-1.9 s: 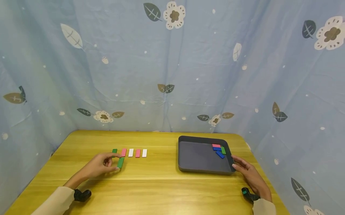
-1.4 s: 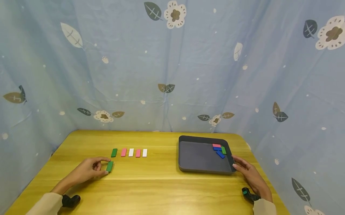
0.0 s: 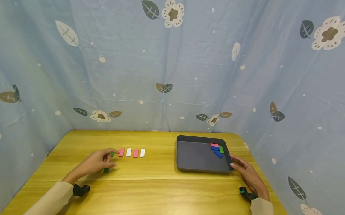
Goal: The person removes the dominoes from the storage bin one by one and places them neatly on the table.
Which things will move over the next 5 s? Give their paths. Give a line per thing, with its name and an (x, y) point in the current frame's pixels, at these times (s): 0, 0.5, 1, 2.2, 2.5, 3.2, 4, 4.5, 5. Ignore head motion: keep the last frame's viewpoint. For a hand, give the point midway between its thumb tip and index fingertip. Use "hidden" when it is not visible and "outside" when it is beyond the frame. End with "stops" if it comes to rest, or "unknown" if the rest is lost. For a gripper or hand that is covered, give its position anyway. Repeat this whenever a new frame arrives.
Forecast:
left hand: (117, 159) (141, 149) (164, 145) (201, 145) (205, 145) (210, 147) (212, 150) (212, 154) (214, 152)

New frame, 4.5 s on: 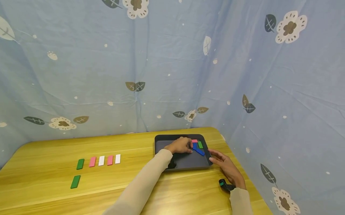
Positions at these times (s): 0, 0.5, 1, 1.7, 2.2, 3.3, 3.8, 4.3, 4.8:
blue domino: (195, 146) (195, 147) (194, 147) (191, 146) (190, 141) (175, 142) (165, 144) (150, 145) (134, 148)
left hand: (191, 150) (193, 148) (193, 149) (190, 146) (189, 141) (173, 142) (163, 144) (148, 145) (131, 148)

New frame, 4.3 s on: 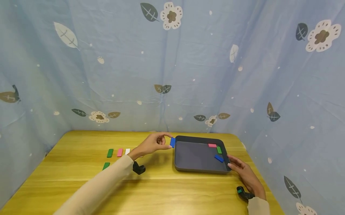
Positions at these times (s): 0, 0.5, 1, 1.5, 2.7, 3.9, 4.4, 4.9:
blue domino: (172, 143) (158, 144) (143, 151) (130, 158) (116, 166) stops
left hand: (170, 143) (155, 144) (140, 152) (127, 158) (114, 166) (127, 158) (149, 149) (170, 144)

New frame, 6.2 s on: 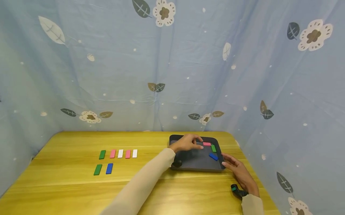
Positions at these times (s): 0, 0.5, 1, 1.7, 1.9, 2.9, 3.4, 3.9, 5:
pink domino: (207, 144) (207, 144) (207, 144) (208, 153) (208, 153) (207, 149) (205, 147) (195, 145) (169, 146)
left hand: (202, 146) (206, 148) (204, 148) (204, 155) (205, 153) (206, 150) (203, 148) (193, 145) (166, 147)

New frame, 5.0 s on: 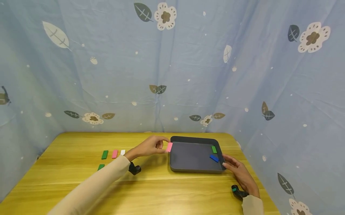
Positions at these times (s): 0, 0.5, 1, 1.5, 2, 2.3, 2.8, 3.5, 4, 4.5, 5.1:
pink domino: (170, 147) (158, 150) (147, 154) (136, 159) (130, 164) (126, 165) (122, 167) stops
left hand: (167, 148) (156, 150) (145, 155) (134, 160) (128, 165) (124, 166) (120, 167) (119, 170) (126, 159) (144, 151) (168, 148)

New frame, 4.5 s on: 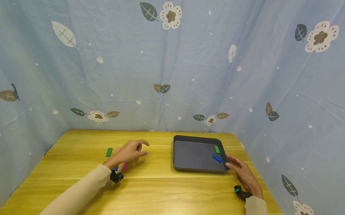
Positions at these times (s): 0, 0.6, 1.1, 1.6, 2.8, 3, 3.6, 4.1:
left hand: (148, 150) (171, 147) (190, 147) (204, 151) (216, 159) (214, 160) stops

